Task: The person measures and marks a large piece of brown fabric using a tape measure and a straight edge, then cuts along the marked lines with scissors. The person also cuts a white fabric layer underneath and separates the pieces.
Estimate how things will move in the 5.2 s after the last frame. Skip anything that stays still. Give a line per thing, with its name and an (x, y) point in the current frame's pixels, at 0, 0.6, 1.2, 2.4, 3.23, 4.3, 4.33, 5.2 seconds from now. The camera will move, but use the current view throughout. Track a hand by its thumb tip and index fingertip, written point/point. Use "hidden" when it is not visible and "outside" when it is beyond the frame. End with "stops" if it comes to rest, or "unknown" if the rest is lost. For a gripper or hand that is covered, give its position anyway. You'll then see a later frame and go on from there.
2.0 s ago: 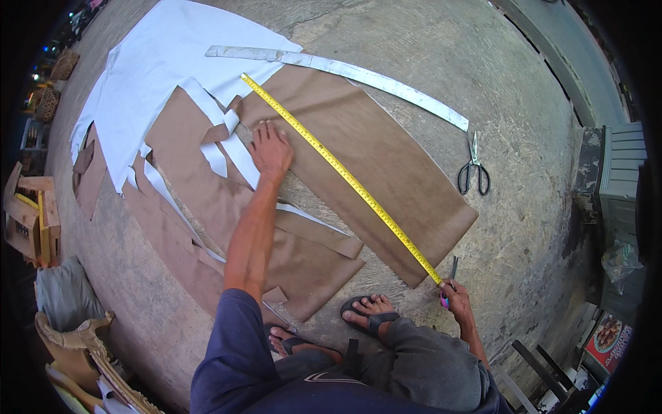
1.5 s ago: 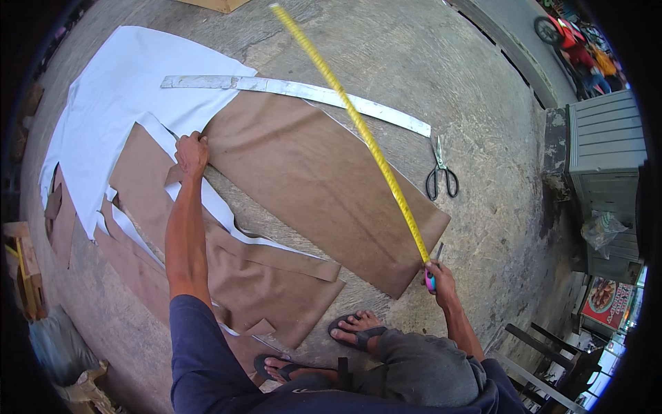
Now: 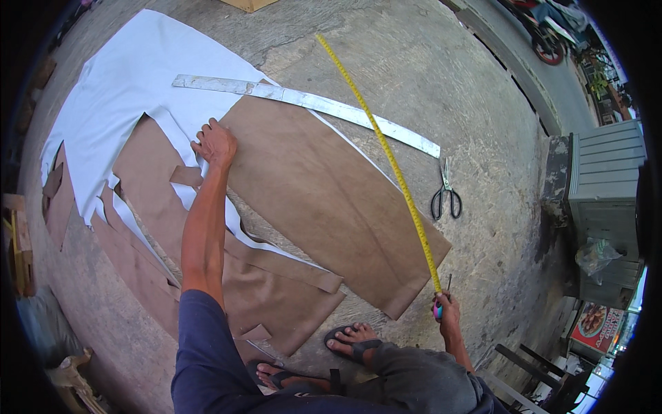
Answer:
tape measure with blue case and yellow tape: (438, 309) (432, 317) (421, 316) (420, 314) (434, 299) hidden hidden (462, 291)
black-handled scissors: (446, 194) (446, 194) (446, 194) (446, 194) (446, 194) (444, 205) (445, 208) (377, 357)
left hand: (227, 131)/(216, 126) (226, 125)/(213, 118) (250, 160)/(230, 143) (299, 190)/(281, 170) (421, 300)/(415, 289) (307, 237)/(302, 215) (295, 228)/(289, 205) (355, 289)/(365, 270)
right hand: (439, 294)/(437, 294) (430, 301)/(428, 304) (418, 304)/(416, 307) (412, 302)/(408, 302) (447, 282)/(437, 280) (437, 209)/(446, 214) (439, 212)/(448, 217) (368, 360)/(366, 355)

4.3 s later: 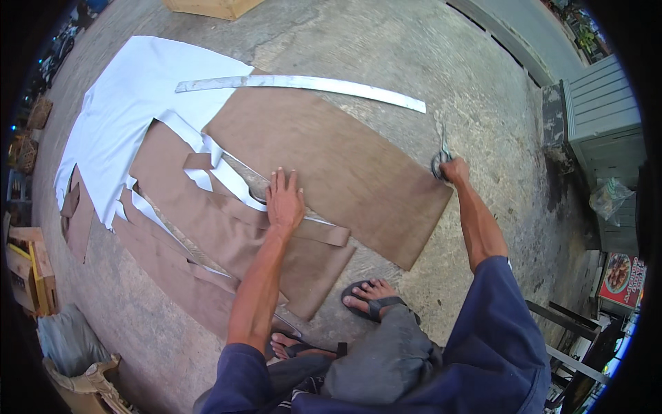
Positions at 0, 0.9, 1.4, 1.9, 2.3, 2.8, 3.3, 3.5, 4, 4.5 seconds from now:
black-handled scissors: (443, 157) (397, 311) (402, 303) (403, 295) (407, 295) (408, 284) (413, 276) (415, 269) (430, 253) (436, 247)
left hand: (301, 191)/(293, 171) (365, 242)/(372, 222) (392, 266)/(410, 245) (392, 259)/(409, 246) (390, 254)/(408, 240) (389, 260)/(410, 247) (389, 263)/(409, 248) (389, 261)/(409, 247) (394, 259)/(411, 244) (395, 259)/(412, 244)
right hand: (439, 163)/(450, 168) (390, 317)/(387, 313) (407, 301)/(383, 305) (411, 294)/(381, 294) (415, 292)/(385, 301) (414, 281)/(389, 285) (417, 272)/(395, 275) (416, 265)/(397, 268) (430, 250)/(411, 251) (441, 244)/(417, 238)

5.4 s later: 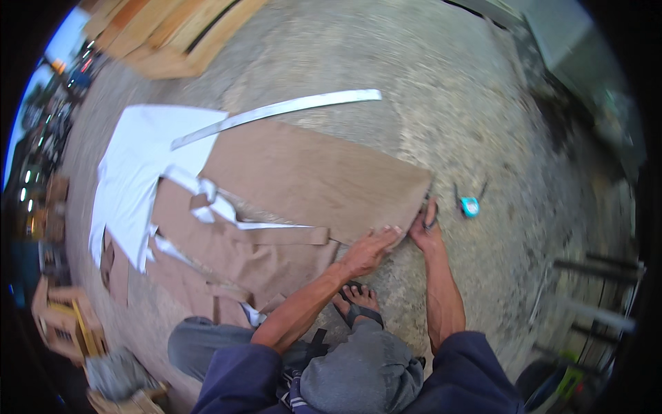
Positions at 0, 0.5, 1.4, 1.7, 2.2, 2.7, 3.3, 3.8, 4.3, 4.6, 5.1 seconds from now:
black-handled scissors: (429, 205) (451, 193) (271, 130) (255, 110) (190, 147) (187, 145) (201, 133) (251, 92) (244, 99) (245, 97) (241, 107)
long metal ruler: (269, 111) (269, 111) (249, 126) (239, 98) (231, 95) stops
left hand: (381, 250)/(399, 232) (322, 226)/(320, 203) (200, 185)/(192, 186) (196, 190)/(182, 191) (196, 179)/(181, 178) (201, 184)/(189, 184) (194, 187)/(183, 188) (262, 135)/(254, 127) stops
right hand: (433, 196)/(410, 196) (443, 184)/(444, 194) (269, 140)/(277, 125) (252, 120)/(260, 107) (184, 153)/(201, 145) (183, 152)/(197, 142) (199, 139)/(210, 128) (256, 89)/(255, 83) (248, 95)/(247, 90) (248, 94)/(249, 88) (247, 100)/(245, 95)

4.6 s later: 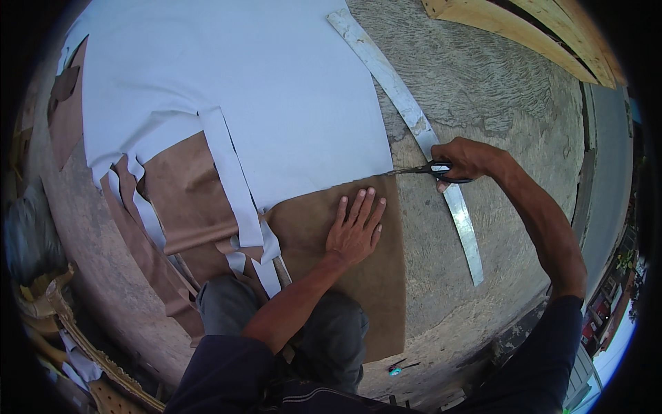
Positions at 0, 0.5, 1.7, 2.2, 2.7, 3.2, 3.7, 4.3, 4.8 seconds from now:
black-handled scissors: (428, 170) (408, 174) (370, 184) (338, 192) (302, 202) (289, 212) (271, 177) (262, 191) (289, 308)
large brown fabric sheet with white backing: (180, 160) (180, 160) (180, 160) (180, 160) (180, 160) (180, 160) (180, 163) (173, 172) (175, 158)
right hand: (436, 193)/(444, 166) (425, 195)/(431, 166) (391, 196)/(391, 175) (363, 202)/(366, 181) (335, 211)/(336, 184) (320, 229)/(331, 199) (281, 191)/(301, 189) (280, 201)/(302, 199) (310, 304)/(326, 305)

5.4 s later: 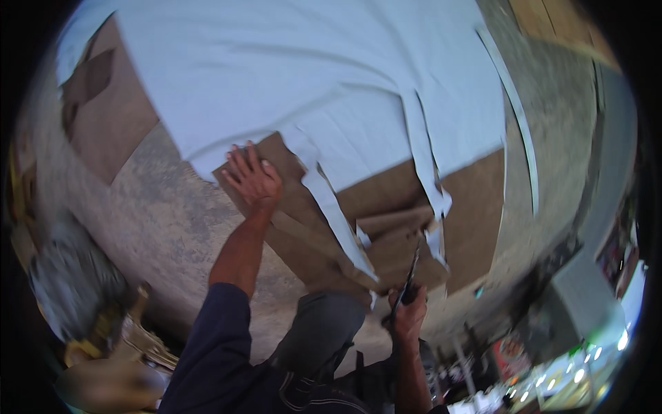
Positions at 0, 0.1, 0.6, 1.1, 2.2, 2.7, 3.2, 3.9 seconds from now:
black-handled scissors: (408, 284) (409, 316) (323, 321) (369, 320) (342, 320) stops
large brown fabric sheet with white backing: (357, 140) (346, 132) (335, 76) (358, 140) (350, 142) (359, 146) (363, 154) (366, 146)
left hand: (263, 162)/(247, 143) (263, 158)/(248, 139) (251, 119)/(240, 104) (253, 112)/(237, 94) (258, 129)/(250, 123) (268, 121)/(265, 105) (285, 115)/(284, 98) (371, 171)/(364, 155)
right hand: (394, 290)/(409, 283) (395, 324)/(409, 320) (315, 316)/(317, 323) (363, 302)/(367, 305) (382, 305)/(380, 304) (389, 304)/(391, 304) (411, 283)/(411, 285) (412, 292)/(412, 292)

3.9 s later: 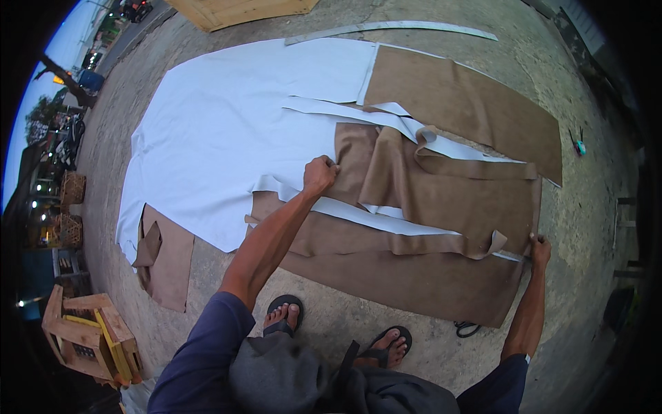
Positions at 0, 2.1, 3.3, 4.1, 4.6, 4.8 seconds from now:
large brown fabric sheet with white backing: (300, 150) (279, 150) (278, 146) (273, 153) stops
left hand: (336, 165)/(325, 164) (277, 127)/(268, 127) (243, 196)/(242, 194) (236, 214)/(233, 207) (243, 260)/(241, 248) (242, 257)/(242, 252)
right hand: (532, 235)/(535, 237) (536, 237)/(541, 239) (501, 299)/(510, 296) (529, 251)/(534, 245) (508, 303)/(522, 305) (508, 302)/(513, 304)

